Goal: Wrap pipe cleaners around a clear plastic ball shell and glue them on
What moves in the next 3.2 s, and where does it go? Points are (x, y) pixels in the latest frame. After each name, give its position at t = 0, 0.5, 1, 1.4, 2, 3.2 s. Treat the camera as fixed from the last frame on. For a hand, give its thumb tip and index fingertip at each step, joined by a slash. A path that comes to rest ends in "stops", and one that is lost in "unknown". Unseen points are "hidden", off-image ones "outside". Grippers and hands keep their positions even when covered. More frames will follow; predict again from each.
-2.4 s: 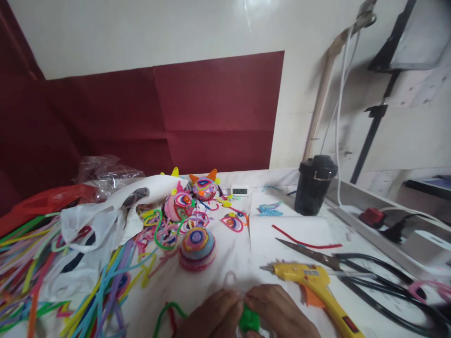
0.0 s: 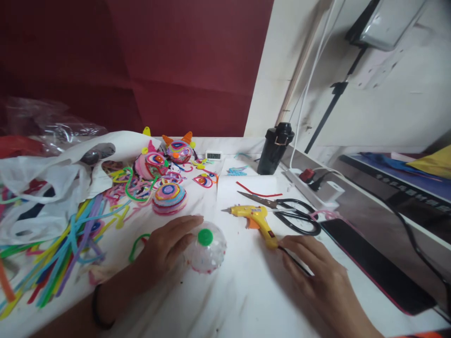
yellow hot glue gun: (258, 217) (258, 217) (256, 215) (257, 215) (275, 197) (274, 213)
left hand: (192, 237)/(203, 221) (196, 263)/(199, 222) (195, 257)/(199, 221) (194, 261)/(198, 222) (193, 242)/(204, 226) (200, 246)/(208, 229)
right hand: (285, 254)/(277, 245) (275, 250)/(275, 236) (262, 232)/(265, 228) (261, 228)/(266, 231) (284, 212)/(274, 210) (268, 221)/(268, 248)

